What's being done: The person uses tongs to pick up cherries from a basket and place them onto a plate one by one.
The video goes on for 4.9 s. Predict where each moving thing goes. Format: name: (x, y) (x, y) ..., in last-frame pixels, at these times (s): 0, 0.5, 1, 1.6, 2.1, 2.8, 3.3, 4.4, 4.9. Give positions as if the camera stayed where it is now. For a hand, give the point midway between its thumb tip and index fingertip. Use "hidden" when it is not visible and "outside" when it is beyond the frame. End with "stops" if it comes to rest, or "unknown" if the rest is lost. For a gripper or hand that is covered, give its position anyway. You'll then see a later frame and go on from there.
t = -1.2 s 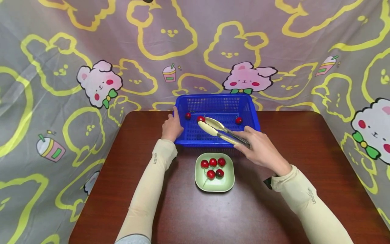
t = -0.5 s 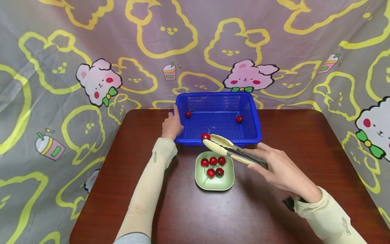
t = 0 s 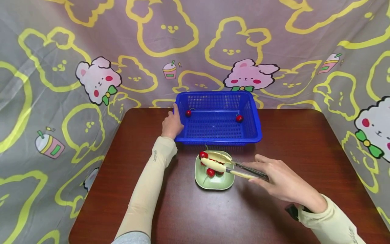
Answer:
metal tongs with cream tips: (234, 168) (231, 177) (230, 180) (231, 179) (234, 153) (221, 127) (206, 122) (200, 121) (206, 118)
red cherry: (204, 156) (203, 168) (202, 172) stops
right hand: (244, 175) (242, 184) (239, 186) (241, 185) (246, 161) (230, 132) (211, 126) (204, 125) (210, 123)

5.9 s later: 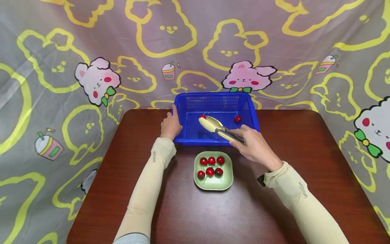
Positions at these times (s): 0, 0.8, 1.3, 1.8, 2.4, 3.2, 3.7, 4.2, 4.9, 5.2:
metal tongs with cream tips: (222, 131) (237, 155) (242, 170) (238, 185) (236, 188) (246, 149) (250, 131) (246, 127) (242, 126) (241, 128)
red cherry: (203, 118) (211, 138) (215, 154) (209, 174) (208, 180) stops
right hand: (230, 137) (248, 164) (253, 178) (248, 192) (246, 195) (256, 157) (258, 139) (255, 136) (249, 134) (248, 135)

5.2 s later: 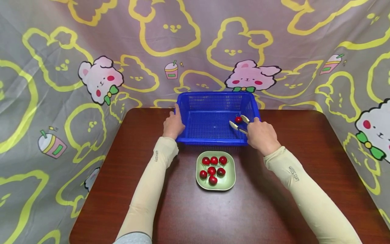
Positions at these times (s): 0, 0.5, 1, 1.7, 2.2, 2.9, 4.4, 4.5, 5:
metal tongs with cream tips: (244, 127) (246, 128) (245, 127) (242, 126) (239, 129) (243, 148) (248, 181) stops
red cherry: (238, 120) (238, 120) (237, 119) (227, 114) (219, 117) (215, 135) (222, 175) stops
right hand: (251, 135) (254, 136) (254, 135) (250, 131) (247, 135) (254, 154) (259, 187) stops

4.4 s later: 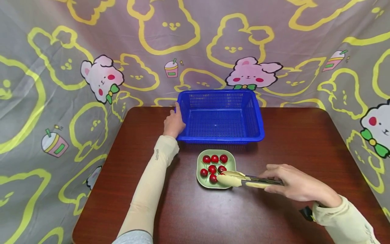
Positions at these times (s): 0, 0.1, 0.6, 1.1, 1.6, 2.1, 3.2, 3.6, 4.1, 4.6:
metal tongs with cream tips: (249, 180) (249, 180) (247, 181) (248, 182) (249, 163) (251, 133) (249, 132) (263, 124) (282, 120) (289, 123)
right hand: (260, 186) (260, 186) (259, 188) (260, 187) (262, 168) (264, 144) (261, 143) (273, 134) (291, 129) (297, 131)

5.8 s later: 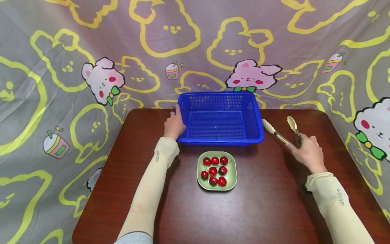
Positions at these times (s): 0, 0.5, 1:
right hand: (294, 141) (291, 148) (291, 151)

